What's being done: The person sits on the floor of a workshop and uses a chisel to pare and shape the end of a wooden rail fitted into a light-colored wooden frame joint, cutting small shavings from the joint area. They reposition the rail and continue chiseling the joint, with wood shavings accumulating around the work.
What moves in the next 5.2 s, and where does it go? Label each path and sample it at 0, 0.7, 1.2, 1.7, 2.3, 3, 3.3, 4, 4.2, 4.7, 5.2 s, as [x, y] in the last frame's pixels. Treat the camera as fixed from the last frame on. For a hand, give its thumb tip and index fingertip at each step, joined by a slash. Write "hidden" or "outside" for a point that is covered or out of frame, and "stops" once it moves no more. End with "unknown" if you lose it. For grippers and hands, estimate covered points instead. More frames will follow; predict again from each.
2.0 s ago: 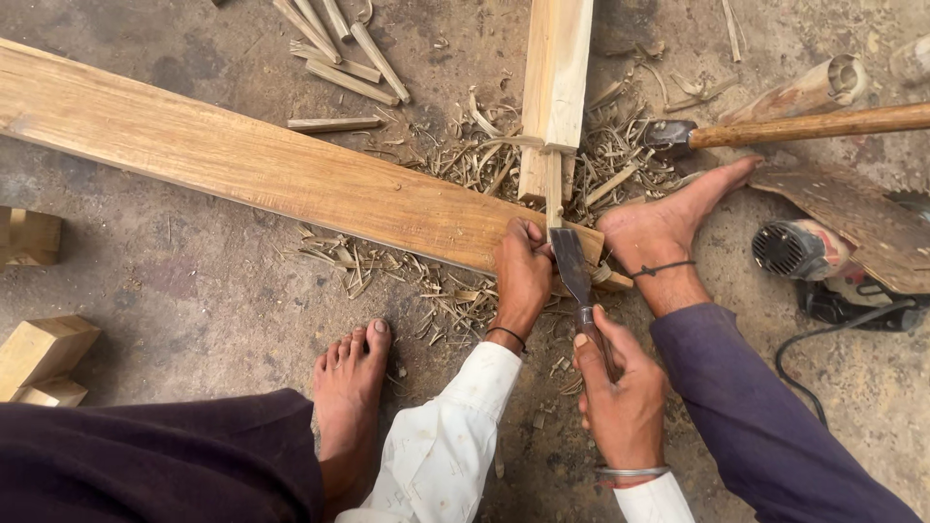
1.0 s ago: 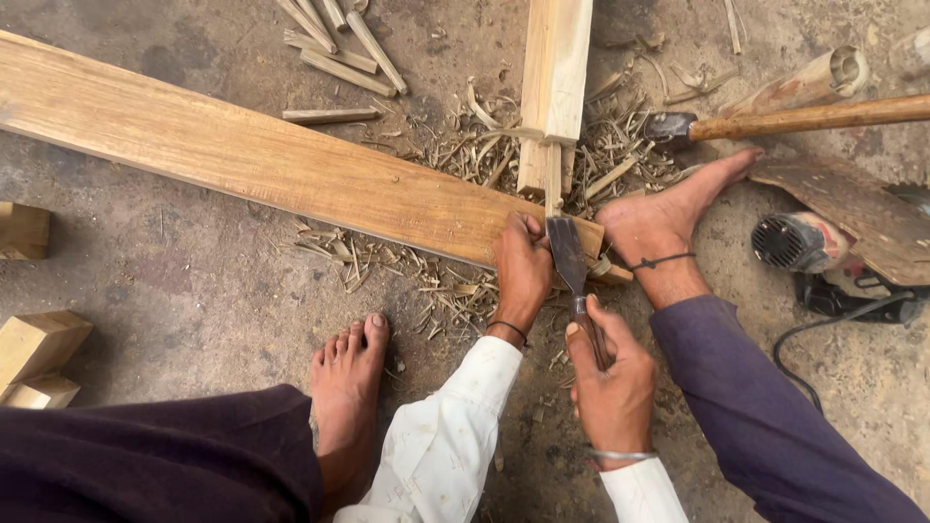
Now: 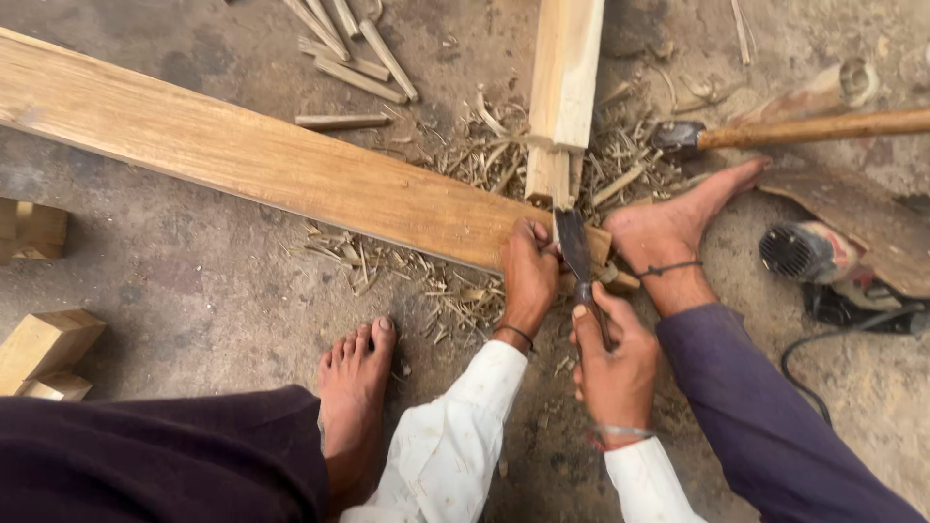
wood-handled steel chisel: [583, 279] [585, 274] [585, 291] [586, 259] [589, 302] [585, 257] [584, 288] [583, 252] [592, 241] [583, 289] [581, 241]
right hand: [584, 320]/[593, 291] [584, 314]/[591, 287] [583, 324]/[589, 296] [587, 285]/[593, 260] [583, 334]/[592, 305] [593, 285]/[601, 262] [582, 323]/[589, 300] [590, 279]/[592, 260] [602, 267]/[600, 250] [583, 324]/[590, 298] [594, 267]/[591, 251]

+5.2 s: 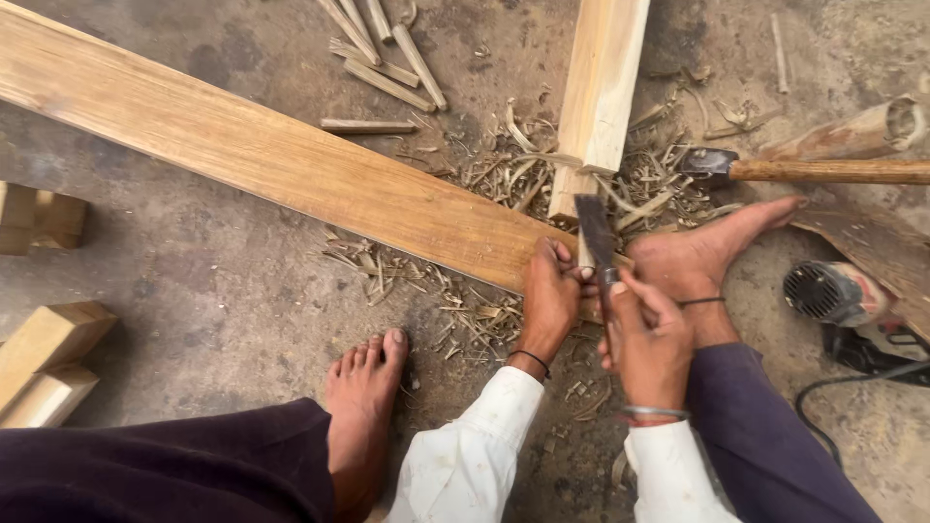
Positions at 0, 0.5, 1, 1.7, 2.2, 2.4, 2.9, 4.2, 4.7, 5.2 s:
wood-handled steel chisel: [604, 263] [613, 307] [610, 316] [603, 316] [606, 283] [605, 304] [608, 276] [606, 269] [612, 263] [608, 255]
right hand: [616, 291]/[613, 273] [614, 344]/[622, 313] [610, 337]/[616, 309] [602, 336]/[607, 310] [606, 316]/[609, 295] [605, 317]/[607, 296] [611, 310]/[610, 292] [605, 301]/[606, 286] [612, 289]/[612, 273] [608, 283]/[606, 267]

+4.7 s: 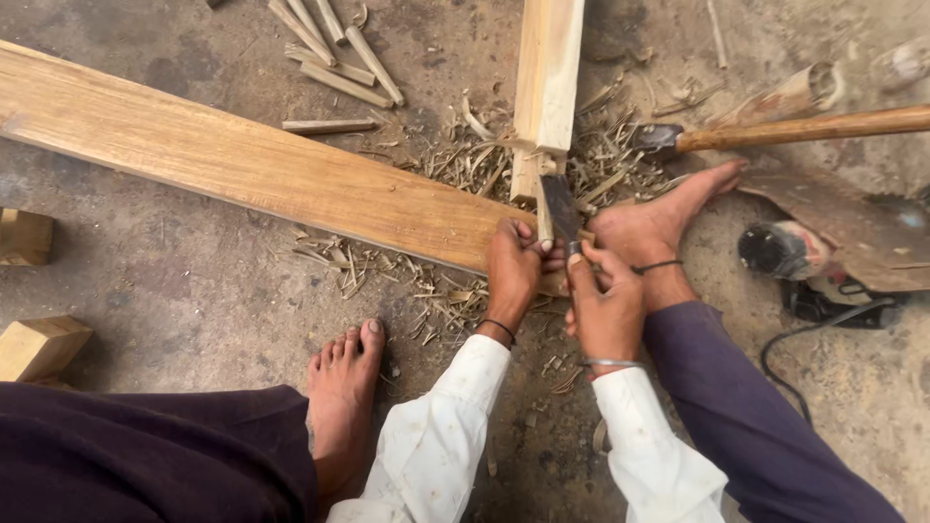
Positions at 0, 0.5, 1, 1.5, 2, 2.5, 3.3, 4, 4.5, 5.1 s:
wood-handled steel chisel: [573, 240] [568, 233] [570, 223] [566, 219] [586, 254] [560, 210] [567, 250] [574, 266] [571, 282] [577, 309]
left hand: [544, 245]/[531, 239] [545, 237]/[533, 233] [547, 234]/[534, 229] [541, 241]/[529, 237] [537, 234]/[533, 214] [539, 232]/[528, 216] [538, 224]/[533, 212] [534, 229]/[539, 219] [537, 231]/[531, 224] [531, 239]/[526, 236]
right hand: [574, 265]/[574, 250] [569, 259]/[568, 245] [573, 239]/[573, 230] [566, 231]/[570, 219] [596, 285]/[598, 263] [560, 224]/[566, 216] [576, 274]/[577, 256] [582, 293]/[583, 274] [569, 326]/[582, 292] [571, 350]/[583, 316]

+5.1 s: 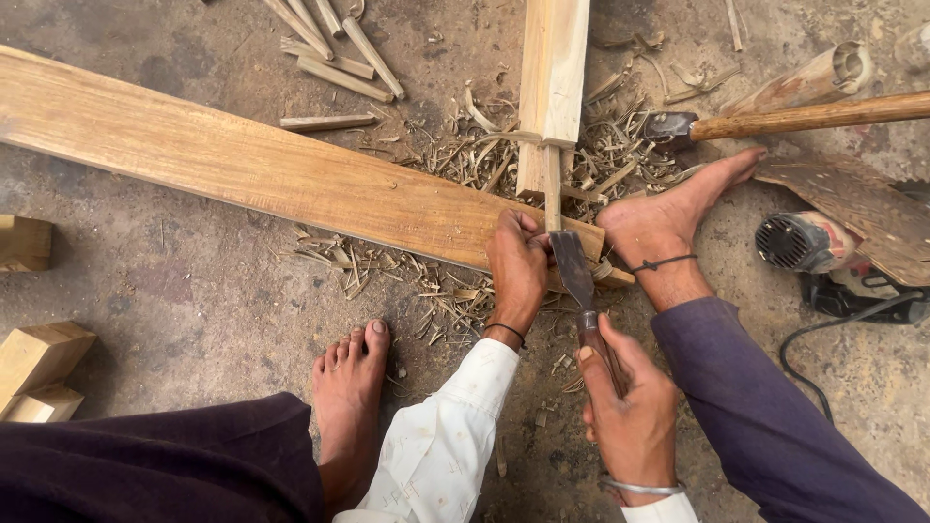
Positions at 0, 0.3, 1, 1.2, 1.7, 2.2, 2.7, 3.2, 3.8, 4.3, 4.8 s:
wood-handled steel chisel: [587, 307] [583, 305] [581, 294] [576, 269] [579, 284] [584, 241] [579, 247] [577, 287] [581, 225] [578, 275] [581, 214]
right hand: [582, 350]/[594, 314] [579, 351]/[592, 314] [576, 334]/[587, 302] [572, 308]/[581, 278] [580, 316]/[589, 285] [576, 283]/[581, 260] [582, 275]/[588, 252] [574, 323]/[583, 295] [589, 248]/[588, 223] [580, 306]/[582, 284] [589, 230]/[589, 220]

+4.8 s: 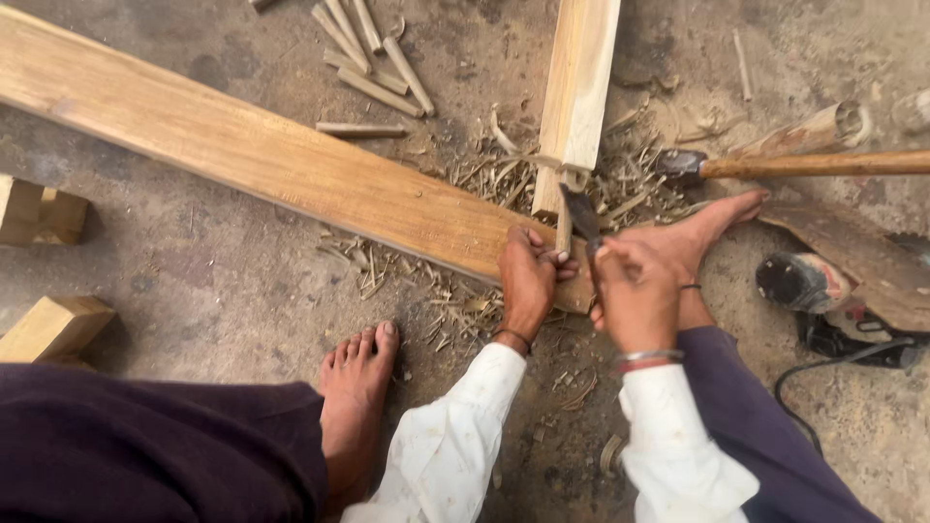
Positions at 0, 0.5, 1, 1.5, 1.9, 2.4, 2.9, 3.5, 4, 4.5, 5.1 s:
wood-handled steel chisel: [593, 240] [580, 244] [585, 261] [588, 236] [590, 288] [603, 228] [588, 273] [583, 292] [582, 263] [584, 251] [589, 265]
right hand: [600, 255]/[600, 246] [586, 269]/[588, 260] [584, 290]/[591, 274] [588, 248]/[591, 236] [590, 294]/[592, 283] [616, 248]/[614, 241] [584, 311]/[592, 290] [580, 309]/[586, 289] [581, 290]/[585, 277] [578, 271]/[582, 257] [590, 296]/[594, 281]

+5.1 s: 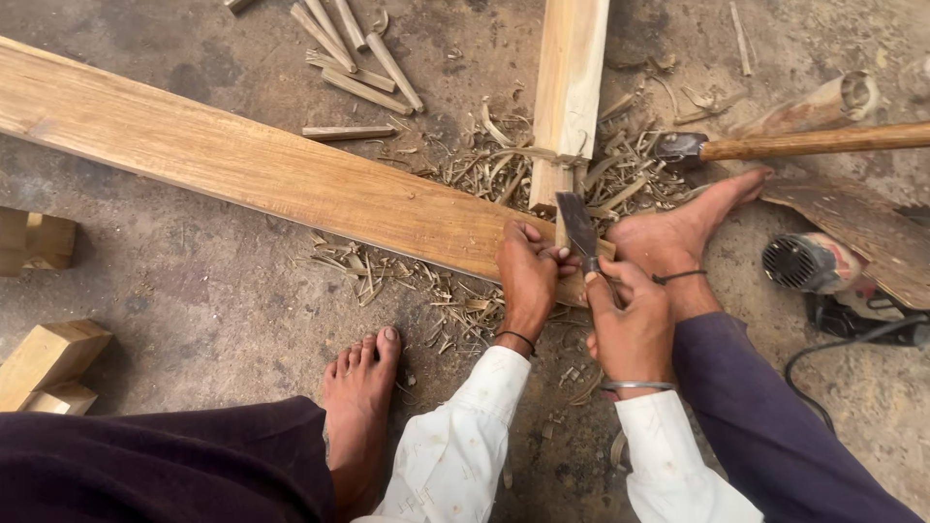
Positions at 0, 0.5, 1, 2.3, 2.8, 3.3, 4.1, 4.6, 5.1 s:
wood-handled steel chisel: [590, 256] [592, 238] [588, 256] [590, 250] [590, 229] [589, 216] [581, 220] [635, 247] [591, 262]
left hand: [554, 248]/[539, 238] [558, 247]/[542, 235] [554, 249]/[541, 236] [556, 249]/[544, 238] [553, 248]/[539, 235] [553, 242]/[540, 229] [553, 237]/[539, 225] [552, 240]/[546, 221] [558, 234]/[554, 220]
right hand: [592, 288]/[596, 272] [585, 260]/[590, 247] [594, 272]/[597, 260] [596, 269]/[598, 256] [585, 244]/[592, 234] [590, 241]/[596, 230] [575, 237]/[583, 230] [639, 268]/[641, 254] [578, 317]/[598, 269]

